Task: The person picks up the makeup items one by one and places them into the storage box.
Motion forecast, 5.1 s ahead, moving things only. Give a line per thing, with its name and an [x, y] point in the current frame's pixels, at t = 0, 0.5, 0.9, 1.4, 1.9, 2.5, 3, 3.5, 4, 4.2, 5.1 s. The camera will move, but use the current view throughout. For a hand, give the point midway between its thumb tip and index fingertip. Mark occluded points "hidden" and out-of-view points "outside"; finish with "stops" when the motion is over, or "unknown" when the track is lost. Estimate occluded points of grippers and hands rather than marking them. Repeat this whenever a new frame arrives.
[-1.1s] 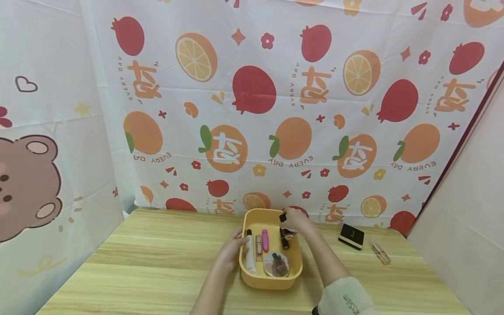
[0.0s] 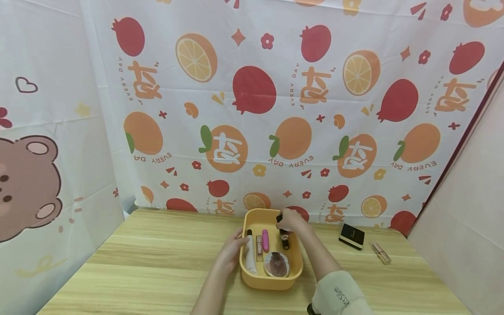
small black-capped makeup bottle: [282, 227] [281, 228] [277, 234] [275, 241] stops
right hand: [265, 223] [266, 226] [265, 227] [265, 224] [267, 222] [274, 219] [282, 215] [289, 216] [298, 217] [300, 218] [313, 221]

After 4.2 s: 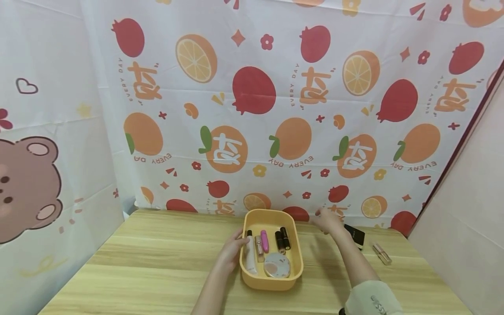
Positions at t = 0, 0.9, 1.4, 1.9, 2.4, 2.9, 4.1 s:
right hand: [300, 219] [313, 221] [318, 220] [324, 224] [324, 228] [328, 230] [334, 234]

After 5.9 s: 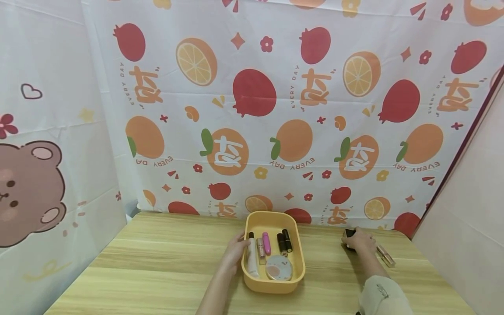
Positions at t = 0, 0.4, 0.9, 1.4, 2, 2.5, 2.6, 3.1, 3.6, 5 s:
black square compact with gold trim: [354, 239] [352, 239] [350, 239] [349, 239] [344, 239] [341, 239] [341, 239] [338, 239] [334, 238] [325, 234]
right hand: [338, 235] [335, 235] [335, 237] [333, 236] [328, 236] [325, 237] [325, 237] [321, 236] [318, 235] [307, 231]

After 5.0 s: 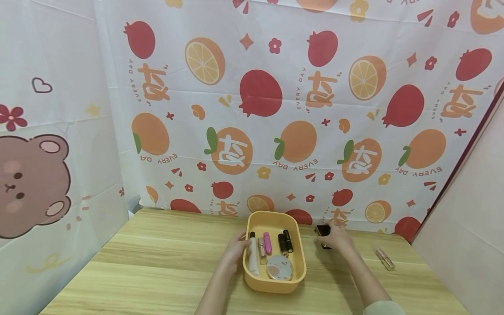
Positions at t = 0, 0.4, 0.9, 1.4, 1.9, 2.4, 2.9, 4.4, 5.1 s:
black square compact with gold trim: [326, 235] [324, 233] [322, 233] [319, 232] [315, 231] [310, 232] [305, 232] [292, 237] [288, 239]
right hand: [308, 232] [308, 231] [305, 230] [302, 229] [298, 228] [292, 228] [287, 229] [275, 236] [270, 239]

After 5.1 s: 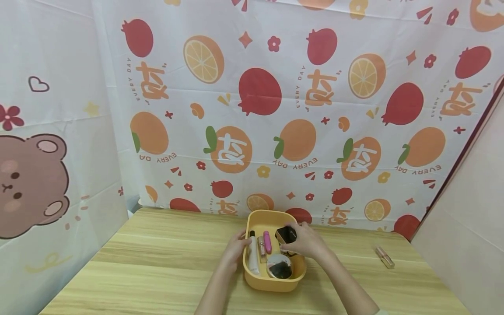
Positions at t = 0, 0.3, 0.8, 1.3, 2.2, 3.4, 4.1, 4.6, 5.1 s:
black square compact with gold trim: [287, 238] [285, 239] [283, 242] [280, 243] [275, 245] [275, 248] [277, 258] stops
right hand: [270, 238] [268, 240] [265, 244] [263, 246] [257, 248] [257, 251] [259, 252] [260, 248] [262, 247]

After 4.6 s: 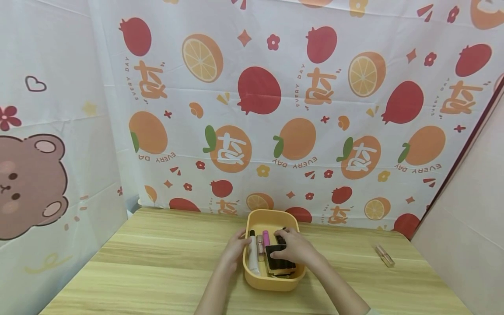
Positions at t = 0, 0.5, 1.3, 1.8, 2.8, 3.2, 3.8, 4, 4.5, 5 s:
right hand: [260, 248] [261, 247] [267, 242] [273, 240] [278, 239] [281, 238] [288, 240] [291, 240] [300, 240] [307, 239]

